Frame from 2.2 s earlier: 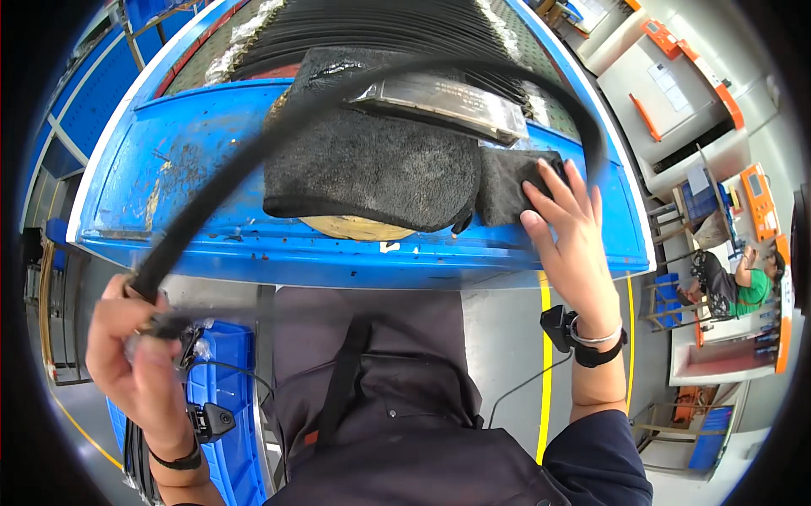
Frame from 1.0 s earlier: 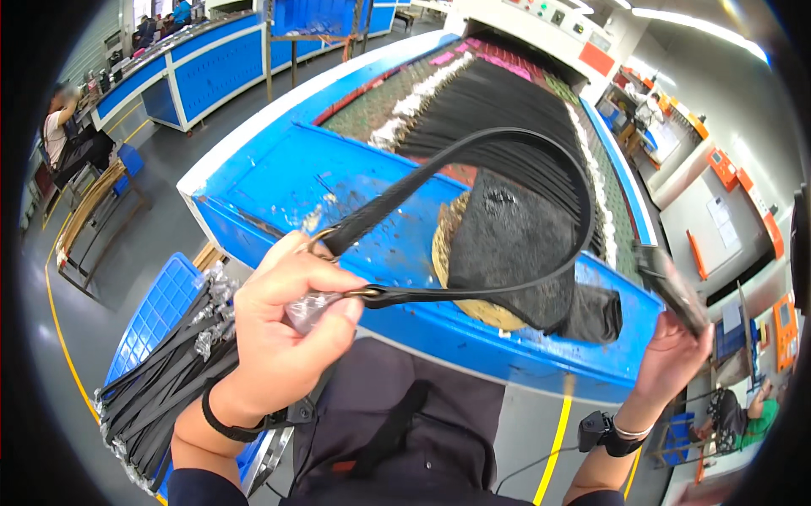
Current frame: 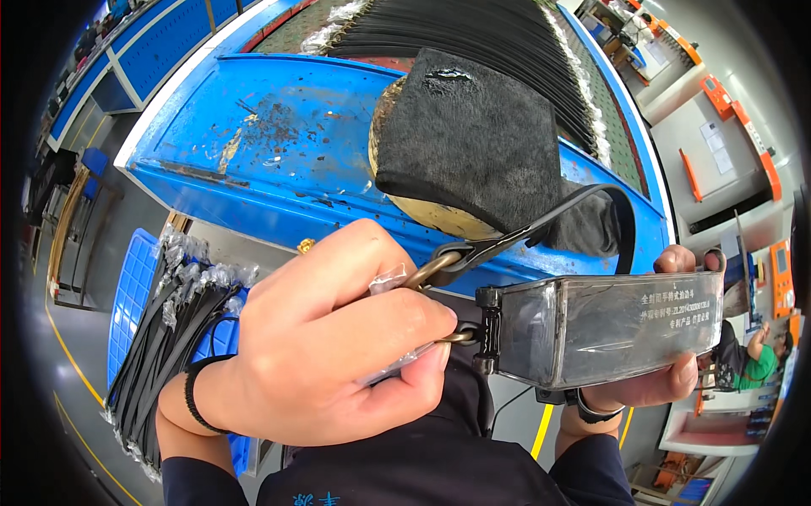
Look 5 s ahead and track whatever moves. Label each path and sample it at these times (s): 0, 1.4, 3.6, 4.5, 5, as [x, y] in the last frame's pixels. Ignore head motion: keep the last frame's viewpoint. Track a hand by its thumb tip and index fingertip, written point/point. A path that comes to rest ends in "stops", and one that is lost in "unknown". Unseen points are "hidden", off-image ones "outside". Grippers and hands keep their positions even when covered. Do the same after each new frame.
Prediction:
black leather strap with metal rings: [618, 195] [645, 183] outside [601, 133] [589, 82]
clear edge-paint roller box: [602, 329] [628, 322] [528, 118] stops
left hand: [403, 342]/[441, 315] [394, 343]/[426, 329] [396, 318]/[403, 309] [400, 370]/[371, 339] [376, 362]/[348, 334]
right hand: [698, 360]/[703, 241] [714, 356]/[714, 244] [532, 397]/[548, 307] [498, 408]/[503, 346] [694, 299]/[692, 242]

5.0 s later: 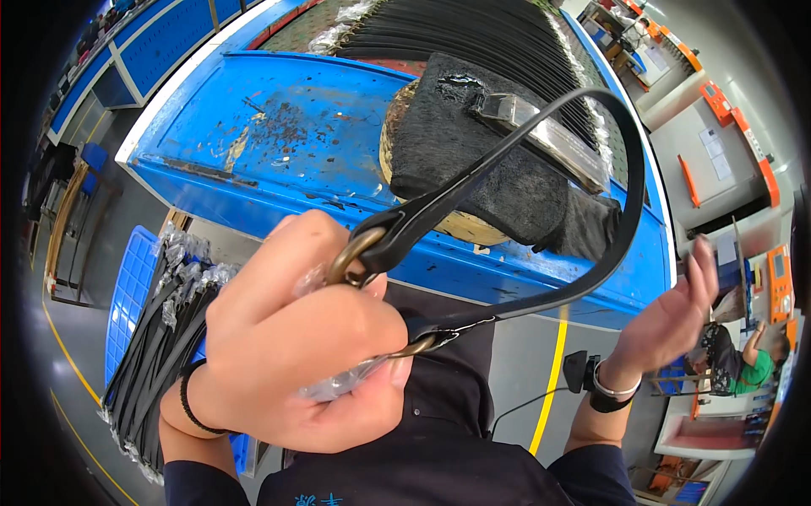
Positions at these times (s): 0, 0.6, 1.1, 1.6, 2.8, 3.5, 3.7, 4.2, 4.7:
black leather strap with metal rings: [608, 99] [650, 170] [632, 170] [631, 170] [660, 195] [595, 108] [578, 45] hidden hidden
left hand: [395, 368]/[369, 340] [417, 372]/[421, 357] [420, 373]/[417, 350] [420, 376]/[411, 346] [414, 415]/[394, 392] [365, 361]/[341, 346] [337, 335]/[316, 323] [329, 418]/[303, 432] [126, 403]/outside
right hand: [694, 305]/[693, 249] [561, 417]/[544, 339] [525, 429]/[499, 345] [528, 410]/[513, 326] [614, 434]/[593, 343] [654, 272]/[663, 236] [612, 270]/[611, 247] [642, 266]/[653, 249] [618, 276]/[631, 257]

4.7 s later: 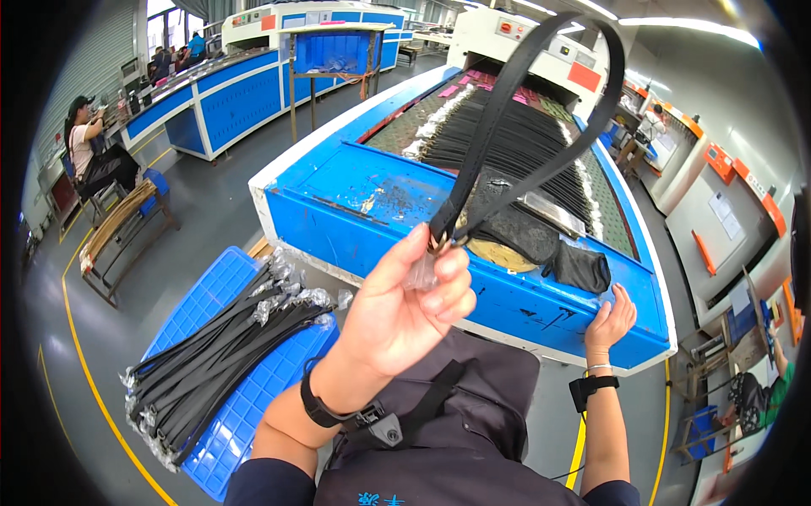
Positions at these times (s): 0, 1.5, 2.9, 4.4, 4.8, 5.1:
black leather strap with metal rings: [596, 22] [608, 124] [648, 71] [703, 145] [699, 125] [690, 124]
left hand: [412, 225]/[442, 245] [572, 140]/[574, 153] [689, 143]/[690, 148] [714, 183]/[713, 186] [717, 168]/[715, 171] [713, 177]/[711, 177]
right hand: [608, 302]/[617, 287] [661, 346]/[660, 340] [671, 365]/[668, 365] [699, 359]/[699, 363] [680, 278]/[680, 282] [644, 221]/[642, 223]

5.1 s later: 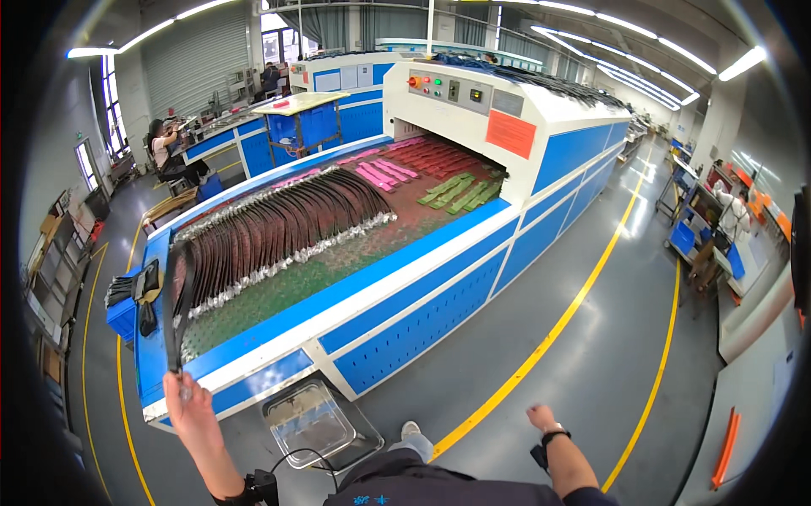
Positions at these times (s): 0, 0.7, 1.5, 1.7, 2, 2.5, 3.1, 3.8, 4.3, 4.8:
black leather strap with metal rings: [180, 247] [220, 229] [272, 174] [277, 174] [276, 187] [306, 166] [162, 491] hidden hidden [88, 412]
left hand: [170, 379]/[175, 376] [231, 303]/[238, 307] [305, 212]/[311, 215] [305, 212]/[313, 216] [306, 225]/[305, 229] [357, 217]/[357, 219] [354, 478]/[331, 489] unknown
right hand: [527, 410]/[529, 411] [462, 163]/[462, 150] [453, 110]/[448, 99] [455, 109]/[451, 96] [429, 137]/[431, 135] [382, 218]/[372, 228] [342, 480]/[345, 487] outside/[205, 505] [130, 469]/[134, 468] [104, 388]/[107, 386]

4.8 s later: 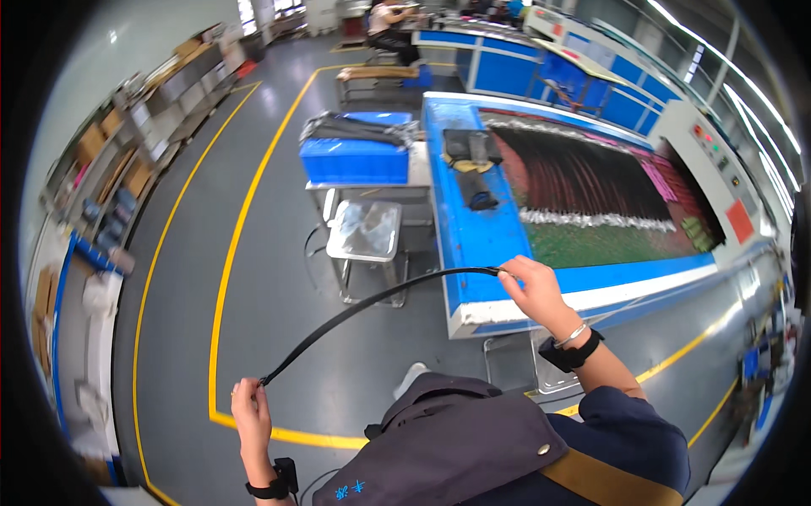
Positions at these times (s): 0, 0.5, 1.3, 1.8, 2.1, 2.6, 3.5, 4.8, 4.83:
black leather strap with metal rings: [378, 297] [467, 215] [543, 193] [528, 179] [527, 182] [521, 184] [520, 186] stops
left hand: [259, 390]/[258, 390] [339, 174]/[339, 174] [483, 106]/[483, 103] [484, 118]/[483, 117] [486, 125]/[486, 124] [486, 127]/[486, 127] stops
right hand: [506, 276]/[507, 273] [586, 251]/[587, 248] [606, 259]/[609, 256] [520, 210]/[522, 210] [519, 211]/[522, 211] [519, 215]/[521, 217] [520, 216]/[521, 219] [521, 223]/[524, 225] [521, 223]/[524, 225]

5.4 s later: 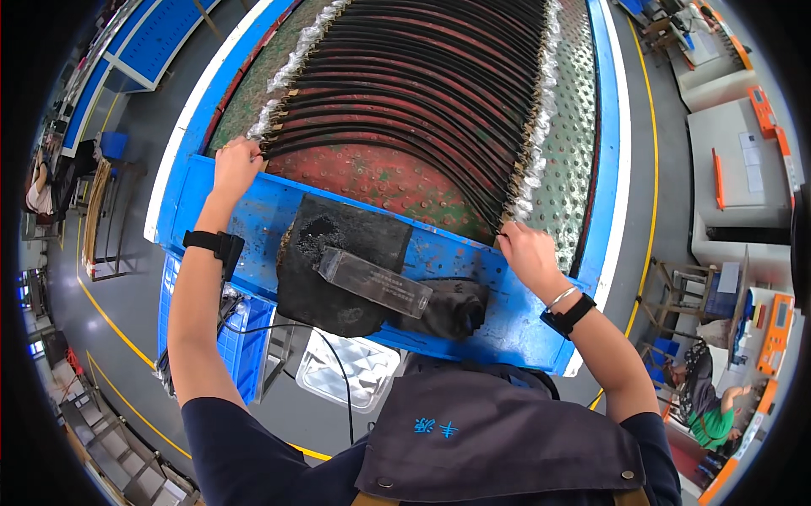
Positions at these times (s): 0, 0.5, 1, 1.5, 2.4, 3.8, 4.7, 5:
left hand: [256, 157]/[253, 155] [262, 160]/[259, 158] [257, 166]/[248, 156] [213, 316]/[199, 306] [446, 471]/[437, 463] outside [260, 482]/[256, 469] [251, 466]/[246, 456]
right hand: [504, 237]/[509, 237] [505, 240]/[511, 237] [516, 254]/[522, 248] [546, 303]/[552, 298] [480, 406]/[480, 400] [318, 429]/[321, 425] [256, 419]/[259, 417] [273, 389]/[276, 387]

